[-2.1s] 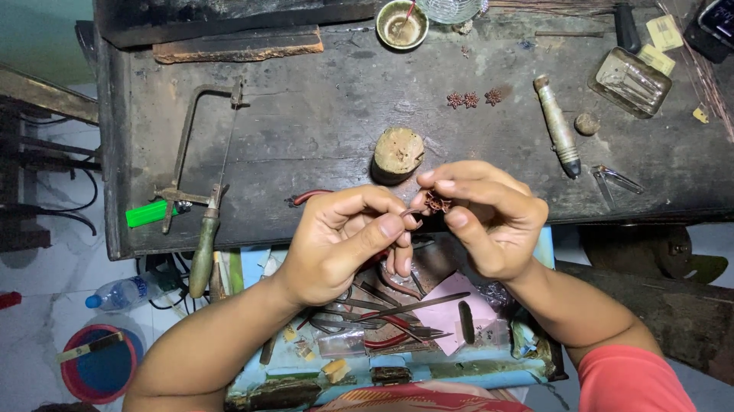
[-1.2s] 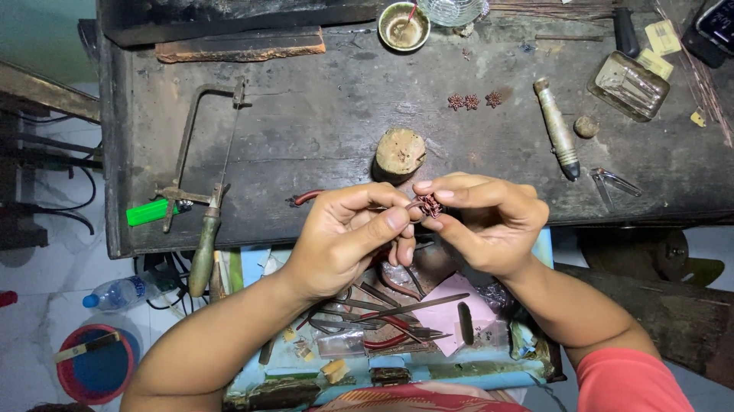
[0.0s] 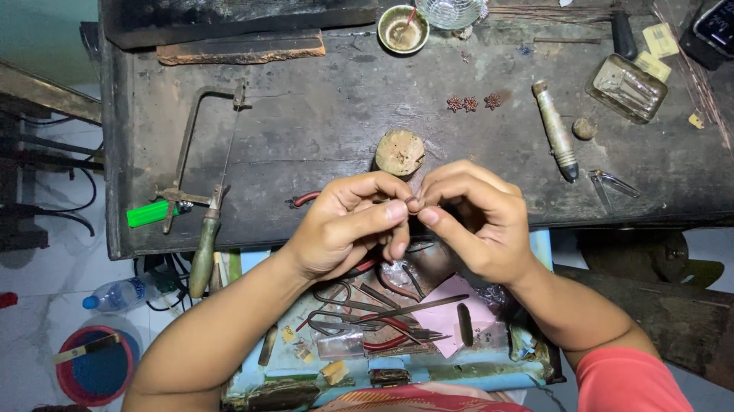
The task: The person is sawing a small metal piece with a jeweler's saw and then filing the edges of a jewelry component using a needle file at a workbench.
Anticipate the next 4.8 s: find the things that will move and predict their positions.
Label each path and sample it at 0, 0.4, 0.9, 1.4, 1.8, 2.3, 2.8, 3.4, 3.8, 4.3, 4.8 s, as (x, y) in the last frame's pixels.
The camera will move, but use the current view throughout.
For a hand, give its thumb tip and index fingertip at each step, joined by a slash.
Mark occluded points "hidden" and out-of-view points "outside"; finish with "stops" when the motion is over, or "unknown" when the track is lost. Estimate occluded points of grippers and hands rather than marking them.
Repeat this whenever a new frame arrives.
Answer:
copper ring with floral setting: (417, 206) (419, 212) (419, 214) (421, 215) (443, 206) (428, 203) (429, 191) (429, 192) (432, 198) (429, 204) (423, 207)
left hand: (400, 210)/(415, 202) (400, 210)/(417, 206) (400, 208)/(414, 206) (401, 211)/(416, 211) (392, 200)/(406, 211) (413, 203)/(423, 196) (391, 191)/(402, 188) (400, 198)/(409, 197) (408, 209)/(416, 210) (402, 214)/(415, 221) (399, 209)/(415, 216)
right hand: (418, 206)/(424, 210) (427, 214)/(429, 217) (428, 211)/(429, 218) (430, 211)/(432, 219) (432, 215)/(431, 200) (428, 192)/(437, 200) (432, 197)/(428, 174) (442, 197)/(444, 172) (442, 202)/(448, 176) (436, 208)/(444, 186) (429, 214)/(434, 194)

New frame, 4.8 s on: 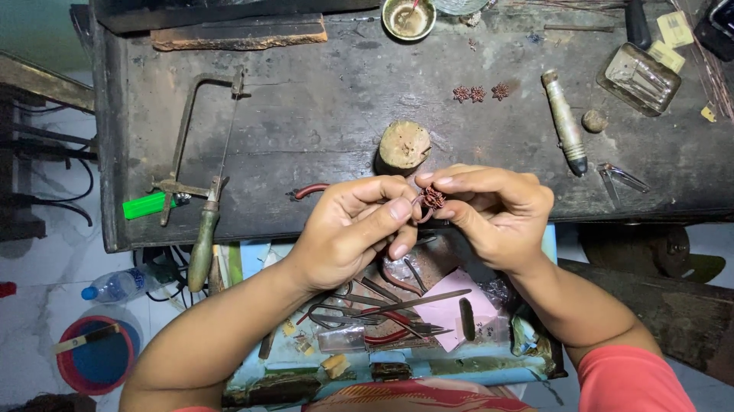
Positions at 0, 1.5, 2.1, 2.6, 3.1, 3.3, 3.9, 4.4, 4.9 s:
copper ring with floral setting: (429, 201) (424, 202) (423, 200) (420, 202) (419, 204) (419, 203) (421, 205) (432, 211) (432, 144)
left hand: (404, 203)/(421, 210) (401, 200)/(418, 208) (400, 201)/(414, 208) (401, 202)/(412, 210) (401, 202)/(411, 213) (400, 198)/(411, 209) (402, 200)/(410, 218) (404, 212)/(423, 219) (415, 166)/(417, 150)
right hand: (434, 208)/(440, 188) (427, 206)/(433, 193) (422, 202)/(425, 195) (423, 204)/(425, 201) (420, 205)/(425, 204) (421, 204)/(423, 200) (423, 206)/(426, 208) (440, 218)/(446, 212) (436, 171)/(450, 116)

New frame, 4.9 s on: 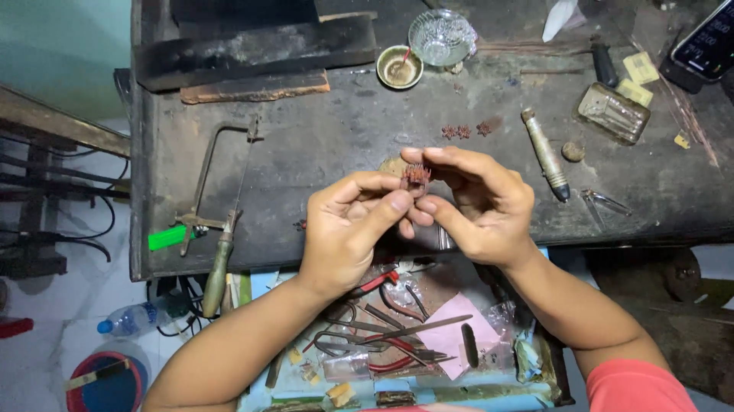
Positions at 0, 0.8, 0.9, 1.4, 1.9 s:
copper ring with floral setting: (416, 180) (410, 140) (410, 143) (405, 147) (407, 148)
left hand: (403, 199)/(405, 185) (400, 175)/(390, 141) (401, 176)/(394, 144) (402, 174)/(417, 157) (389, 176)/(403, 149)
right hand: (421, 202)/(430, 156) (420, 154)/(425, 123) (417, 156)/(419, 126) (410, 169)/(421, 113) (412, 164)/(424, 120)

